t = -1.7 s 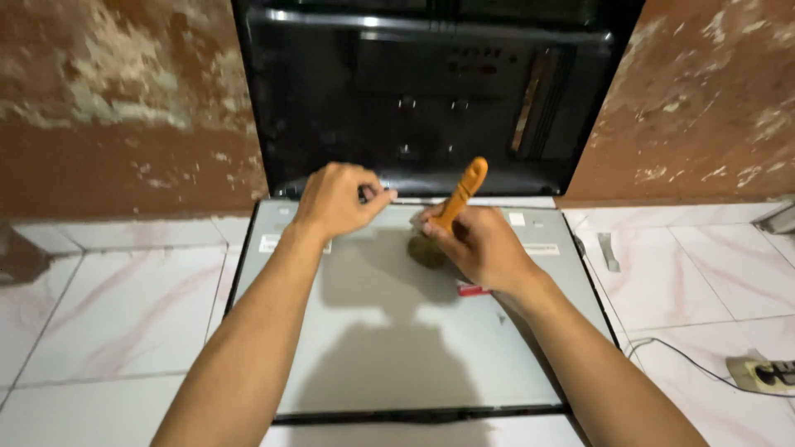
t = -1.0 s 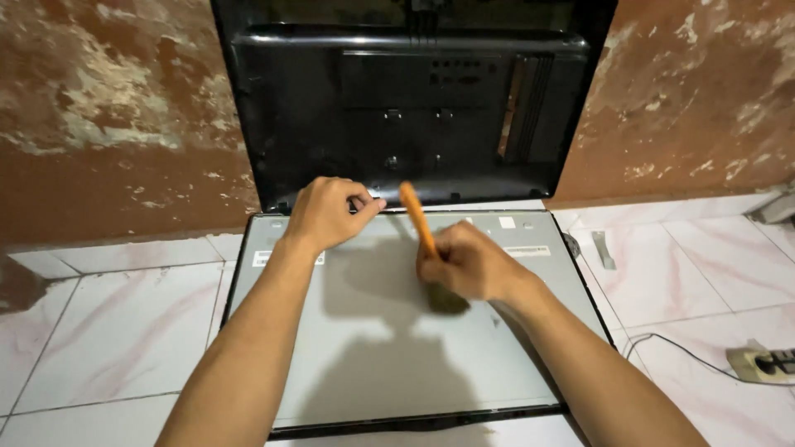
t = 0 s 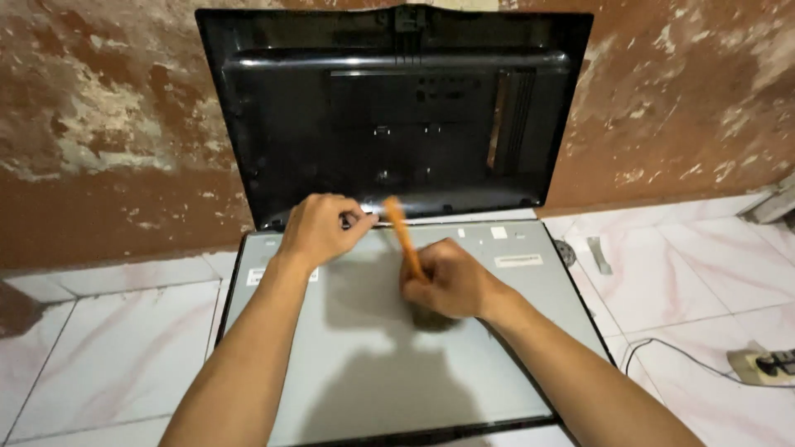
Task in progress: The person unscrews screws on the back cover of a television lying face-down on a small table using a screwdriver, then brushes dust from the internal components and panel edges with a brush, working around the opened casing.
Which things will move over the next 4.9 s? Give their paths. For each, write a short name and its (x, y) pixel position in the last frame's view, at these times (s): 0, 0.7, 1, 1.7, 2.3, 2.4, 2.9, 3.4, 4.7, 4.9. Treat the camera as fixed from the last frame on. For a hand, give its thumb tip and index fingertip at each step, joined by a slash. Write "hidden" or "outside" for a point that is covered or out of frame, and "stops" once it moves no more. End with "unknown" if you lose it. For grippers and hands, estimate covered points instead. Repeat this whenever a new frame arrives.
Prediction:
orange-handled paintbrush: (412, 261) (437, 218) (442, 206) (422, 201) (398, 182) (398, 183) (402, 201) (406, 215) (431, 248) (431, 248)
red-handled screwdriver: (474, 309) (474, 309) (474, 309) (474, 309) (451, 221) (458, 206) (467, 223) (517, 192) (515, 194) (511, 194)
left hand: (368, 222)/(360, 224) (369, 221)/(362, 223) (374, 222)/(368, 222) (405, 240)/(396, 224) (379, 213)/(372, 200) (378, 214)/(371, 201) (382, 226)/(374, 207) (390, 227)/(378, 213) outside unknown
right hand: (403, 293)/(416, 299) (412, 236)/(410, 195) (413, 237)/(422, 191) (425, 245)/(451, 255) (460, 210)/(450, 199) (455, 203)/(457, 182) (448, 234)/(435, 226) (495, 217)/(499, 204) (493, 219)/(494, 210) (488, 220)/(490, 211)

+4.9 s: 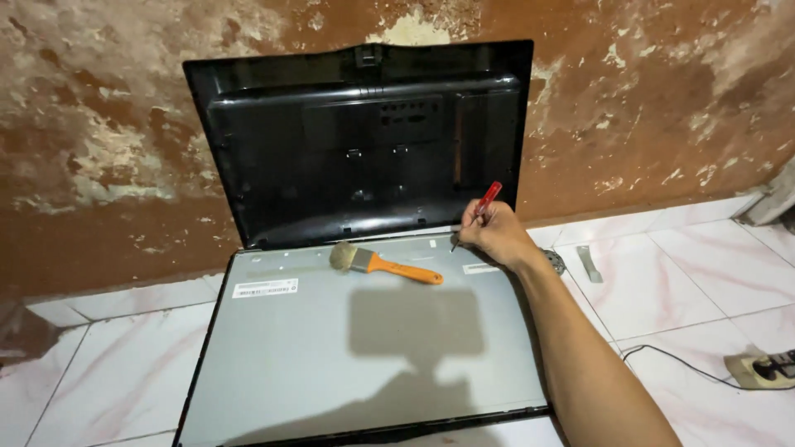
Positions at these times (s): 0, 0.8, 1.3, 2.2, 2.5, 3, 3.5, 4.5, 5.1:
orange-handled paintbrush: (384, 266) (384, 266) (384, 266) (384, 266) (384, 266) (388, 270) (389, 244) (409, 234) (429, 229)
red-handled screwdriver: (478, 212) (480, 210) (479, 210) (471, 213) (470, 211) (462, 221) (413, 241) (418, 228) (429, 222)
right hand: (463, 238)/(464, 230) (464, 236)/(464, 228) (464, 235)/(465, 225) (455, 246)/(461, 235) (454, 247)/(461, 236) (453, 234)/(445, 233) (416, 255)/(416, 246) (408, 241)/(412, 239) (431, 236)/(429, 234)

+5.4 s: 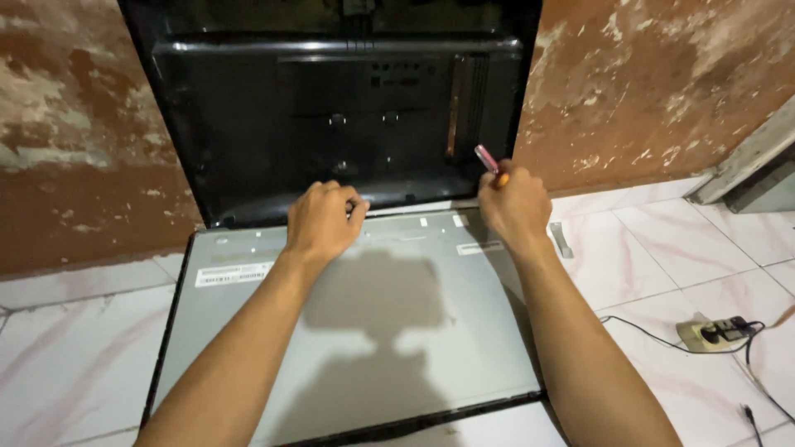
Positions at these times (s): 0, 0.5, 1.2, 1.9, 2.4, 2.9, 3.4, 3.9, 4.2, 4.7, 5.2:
orange-handled paintbrush: (497, 183) (497, 189) (451, 202) (420, 202) (457, 179) (435, 194) (393, 214) (369, 227) (452, 193) (449, 190) (429, 196)
red-handled screwdriver: (494, 170) (494, 175) (440, 185) (420, 186) (458, 163) (437, 179) (395, 200) (378, 216) (461, 173) (452, 172) (430, 181)
left hand: (359, 210)/(355, 211) (362, 208)/(356, 213) (365, 210)/(359, 215) (364, 207)/(364, 202) (366, 206)/(363, 204) (357, 194)/(354, 198) (336, 171)/(344, 194) (344, 175)/(346, 196) (346, 176)/(345, 199) (348, 179)/(342, 205) (352, 189)/(346, 180)
right hand: (486, 183)/(489, 182) (478, 178)/(485, 185) (430, 208)/(430, 206) (406, 212)/(415, 206) (439, 186)/(454, 188) (414, 203)/(426, 203) (386, 216)/(395, 218) (366, 235)/(371, 227) (442, 188)/(440, 190) (444, 184)/(447, 191) (415, 193)/(415, 200)

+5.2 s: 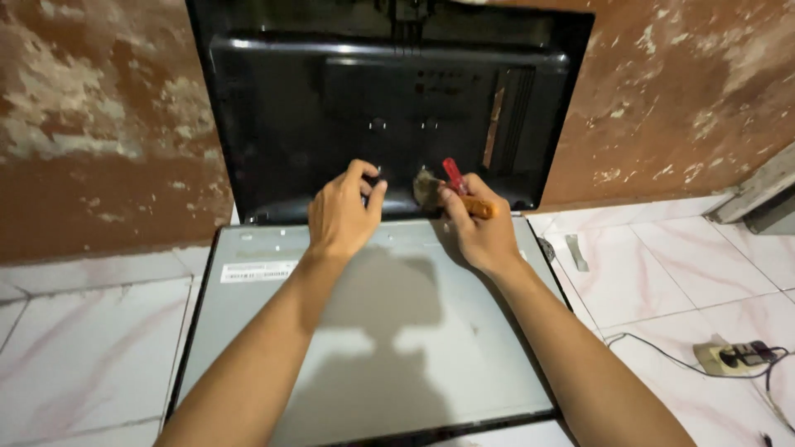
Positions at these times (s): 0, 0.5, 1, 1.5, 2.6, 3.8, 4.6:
orange-handled paintbrush: (456, 200) (454, 201) (473, 183) (488, 180) (517, 107) (515, 189) (481, 205)
red-handled screwdriver: (460, 185) (455, 188) (479, 172) (496, 171) (532, 81) (508, 177) (490, 178)
right hand: (444, 197)/(443, 204) (437, 198)/(440, 198) (457, 183)/(456, 179) (473, 172)/(471, 172) (505, 98)/(510, 100) (497, 196)/(505, 189) (465, 210)/(465, 199)

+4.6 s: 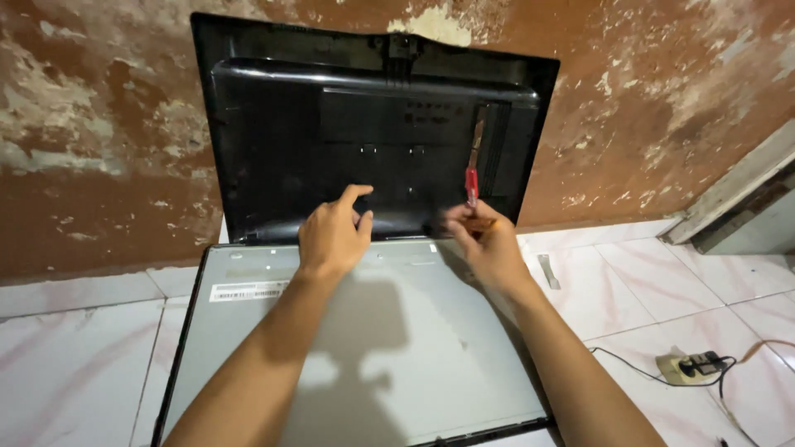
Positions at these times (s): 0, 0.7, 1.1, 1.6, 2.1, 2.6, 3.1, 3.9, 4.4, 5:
orange-handled paintbrush: (465, 225) (528, 211) (533, 210) (528, 211) (552, 193) (545, 204) (535, 197) (485, 217) (476, 218) (466, 224)
red-handled screwdriver: (473, 200) (528, 196) (535, 192) (531, 192) (571, 186) (555, 188) (552, 203) (484, 198) (474, 199) (461, 204)
right hand: (450, 230)/(450, 220) (513, 206)/(526, 217) (521, 206)/(528, 211) (518, 208)/(521, 211) (540, 184)/(552, 182) (533, 198)/(535, 195) (528, 199)/(528, 191) (470, 216)/(468, 215) (462, 220)/(458, 221) (453, 224)/(452, 231)

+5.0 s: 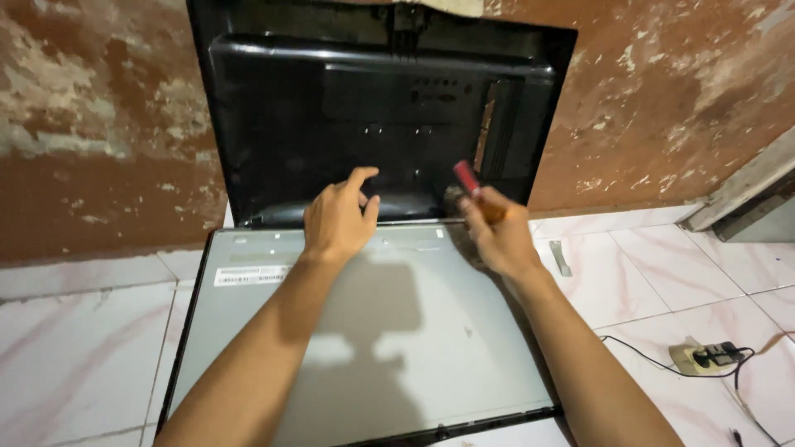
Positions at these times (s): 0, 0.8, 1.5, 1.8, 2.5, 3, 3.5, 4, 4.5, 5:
orange-handled paintbrush: (477, 206) (442, 233) (424, 265) (411, 266) stops
red-handled screwdriver: (472, 185) (427, 223) (416, 266) (492, 331) (499, 438) (475, 433) outside (480, 422) (478, 425) (466, 434)
left hand: (372, 203)/(373, 178) (380, 401)/(368, 358) (363, 429)/(353, 377) outside/(369, 442) outside outside outside outside/(381, 444) outside outside
right hand: (463, 207)/(462, 214) (432, 253)/(435, 236) (428, 274)/(409, 244) (496, 344)/(458, 319) (475, 440)/(488, 425) (458, 440)/(474, 427) outside/(473, 443) (466, 422)/(482, 408) (463, 426)/(476, 419) outside/(453, 439)

